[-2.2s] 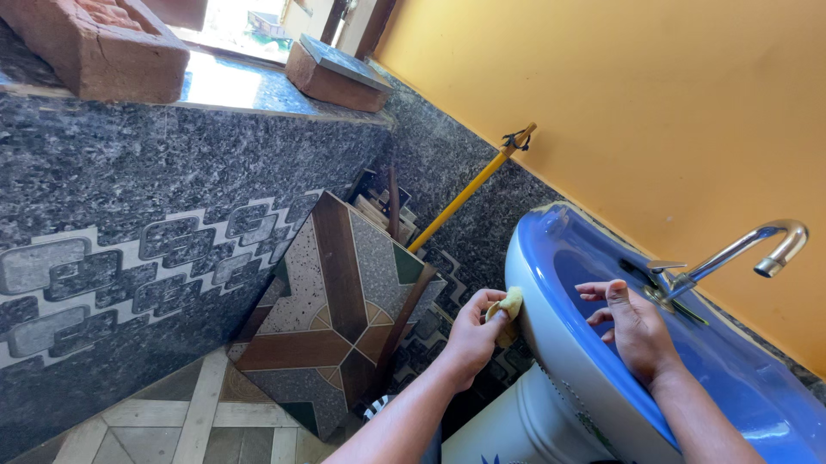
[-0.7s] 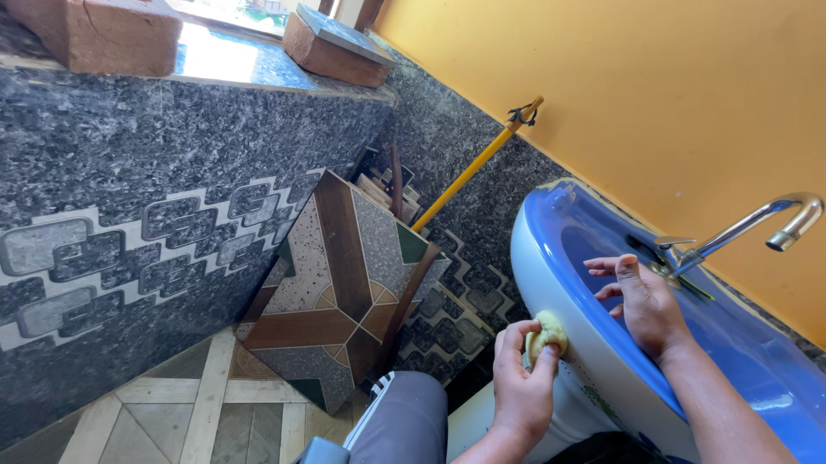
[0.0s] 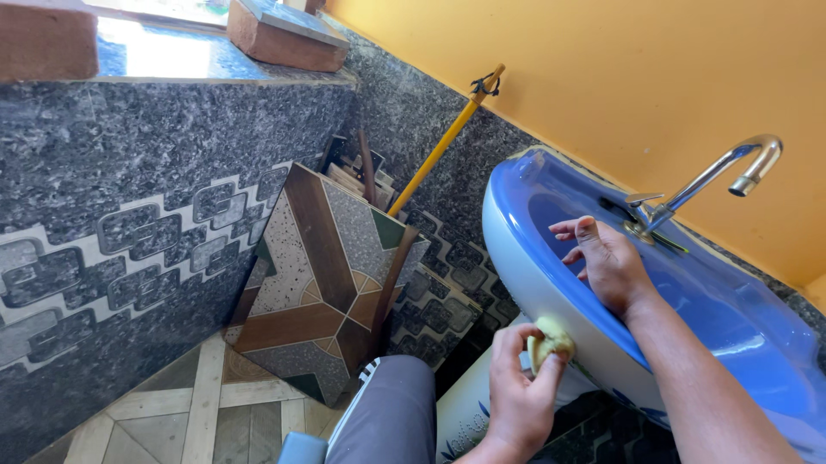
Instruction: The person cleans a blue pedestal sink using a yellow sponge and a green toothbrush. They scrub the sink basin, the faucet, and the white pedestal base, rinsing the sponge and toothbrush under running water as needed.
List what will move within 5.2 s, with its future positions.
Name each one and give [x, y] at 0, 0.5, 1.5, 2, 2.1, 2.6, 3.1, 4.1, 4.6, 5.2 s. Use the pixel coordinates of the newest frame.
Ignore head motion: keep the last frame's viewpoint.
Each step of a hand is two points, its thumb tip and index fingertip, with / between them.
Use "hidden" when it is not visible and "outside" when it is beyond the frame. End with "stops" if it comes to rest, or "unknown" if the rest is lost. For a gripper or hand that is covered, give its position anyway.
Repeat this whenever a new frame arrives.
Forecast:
yellow sponge: [552, 342] [550, 349] [548, 355] [525, 361] [518, 349] [533, 387] [558, 375] [567, 386] [614, 425] [621, 432]
left hand: [557, 355]/[543, 335] [556, 361]/[544, 339] [542, 367]/[539, 346] [524, 378]/[510, 351] [527, 371]/[513, 342] [538, 401]/[532, 374] [543, 361]/[535, 359] [562, 375]/[552, 379] [530, 325]/[523, 317] [656, 322]/[629, 299]
right hand: [583, 219]/[556, 231] [585, 216]/[562, 224] [531, 388]/[510, 369] [512, 396]/[491, 379] [518, 387]/[497, 368] [537, 412]/[517, 397] [576, 387]/[552, 379] [575, 403]/[563, 396] [632, 436]/[622, 425] [637, 445]/[629, 439]

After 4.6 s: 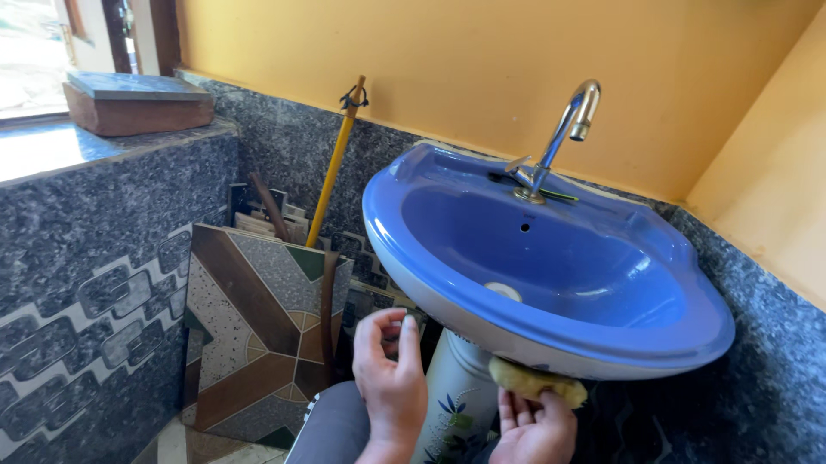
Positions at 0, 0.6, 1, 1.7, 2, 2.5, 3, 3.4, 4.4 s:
yellow sponge: [537, 382] [541, 386] [536, 383] [550, 376] [557, 375] [530, 375] [533, 373] [518, 379] [558, 373]
left hand: [409, 323]/[404, 317] [518, 281]/[498, 266] [517, 290]/[493, 276] [540, 283]/[501, 280] [536, 284]/[498, 281] [527, 285]/[490, 284] [525, 284]/[484, 285] stops
right hand: [550, 387]/[546, 378] [555, 394]/[551, 390] [547, 393]/[548, 389] [563, 387]/[560, 379] [570, 383]/[568, 375] [542, 384]/[539, 376] [552, 378]/[539, 369] [535, 385]/[534, 367] [562, 383]/[569, 367]

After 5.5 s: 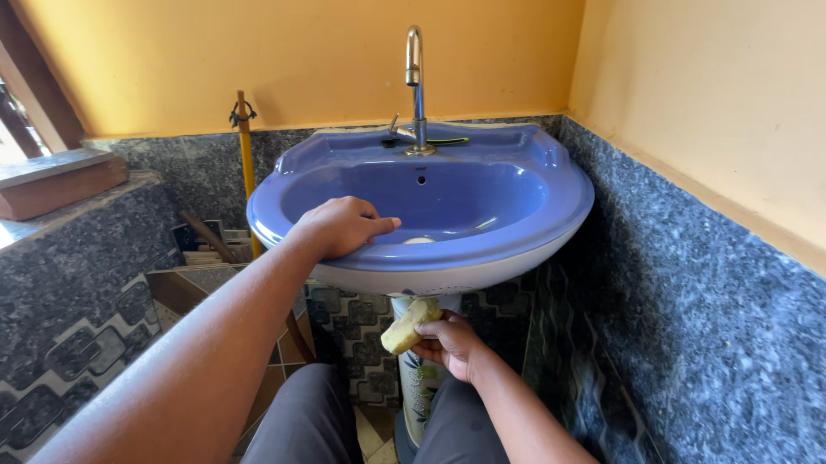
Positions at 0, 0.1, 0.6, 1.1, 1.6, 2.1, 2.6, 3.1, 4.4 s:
yellow sponge: [410, 326] [411, 323] [482, 292] [450, 321] [441, 309] [441, 310] [442, 313] [442, 305] [464, 292]
right hand: [421, 325]/[423, 314] [421, 324]/[419, 317] [485, 294]/[487, 291] [452, 318]/[457, 315] [449, 309]/[457, 303] [447, 310]/[449, 309] [451, 311]/[453, 310] [452, 305]/[452, 305] [473, 288]/[477, 285]

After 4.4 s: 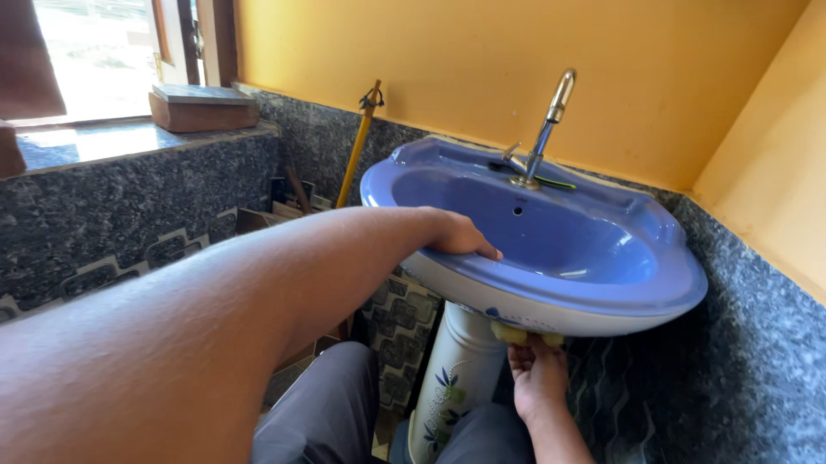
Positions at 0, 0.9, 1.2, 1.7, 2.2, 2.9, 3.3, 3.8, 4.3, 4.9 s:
yellow sponge: [524, 335] [546, 346] [499, 353] [507, 338] [540, 342] [518, 345] [506, 341] [497, 341] [508, 341] [510, 338]
left hand: [500, 259]/[477, 252] [498, 259]/[469, 252] [497, 258]/[468, 257] [500, 252]/[466, 253] [494, 251]/[460, 252] [500, 254]/[468, 259] [500, 254]/[469, 260] [502, 253]/[471, 257] [502, 253]/[473, 257] [500, 241]/[473, 247]
right hand: [535, 334]/[539, 333] [549, 347]/[550, 343] [507, 355]/[515, 352] [523, 343]/[518, 343] [555, 345]/[551, 341] [530, 349]/[532, 347] [526, 338]/[526, 339] [512, 345]/[516, 340] [535, 338]/[532, 333] [492, 348]/[518, 327]

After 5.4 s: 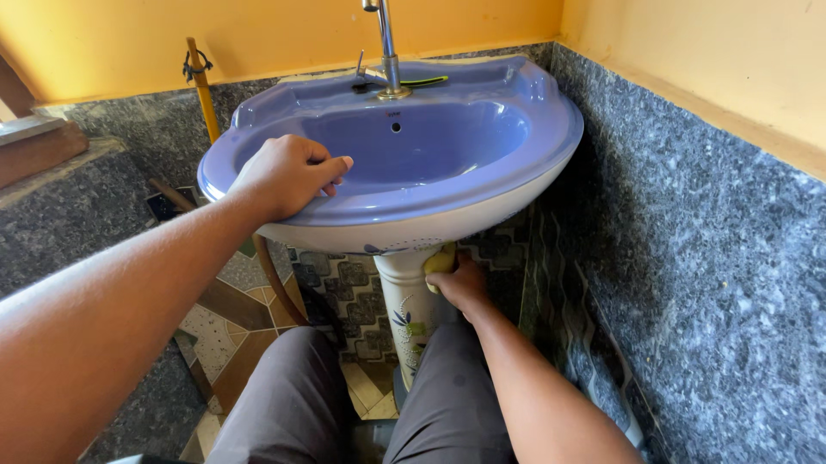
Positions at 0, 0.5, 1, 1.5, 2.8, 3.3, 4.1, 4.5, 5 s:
yellow sponge: [440, 264] [462, 256] [452, 269] [444, 275] [444, 291] [436, 278] [396, 301] [476, 258] [419, 287]
left hand: [347, 166]/[330, 187] [350, 168]/[334, 192] [347, 170]/[331, 194] [333, 153]/[322, 180] [329, 167]/[322, 197] [326, 166]/[320, 198] stops
right hand: [431, 281]/[444, 258] [451, 275]/[459, 257] [450, 268]/[454, 256] [448, 283]/[447, 269] [452, 285]/[454, 279] [436, 285]/[443, 269] [408, 312]/[405, 294] [467, 265]/[480, 263] [435, 288]/[436, 279]

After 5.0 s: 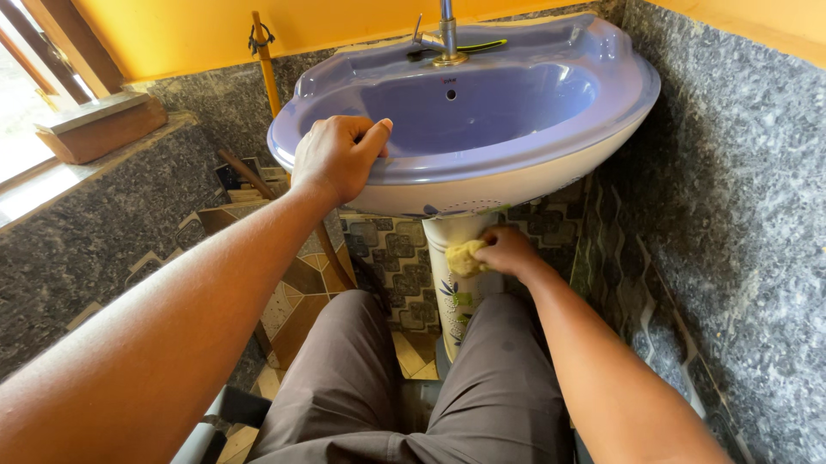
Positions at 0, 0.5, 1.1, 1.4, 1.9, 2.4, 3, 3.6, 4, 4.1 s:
yellow sponge: [466, 256] [484, 243] [486, 251] [524, 222] [515, 229] [489, 253] [443, 263] [500, 241] [494, 272] [514, 255]
right hand: [482, 258]/[483, 249] [482, 254]/[487, 243] [510, 259]/[508, 243] [521, 237]/[528, 225] [535, 240]/[537, 225] [502, 256]/[497, 243] [479, 265]/[472, 253] [503, 256]/[505, 242] [504, 269]/[499, 263] [522, 250]/[519, 249]

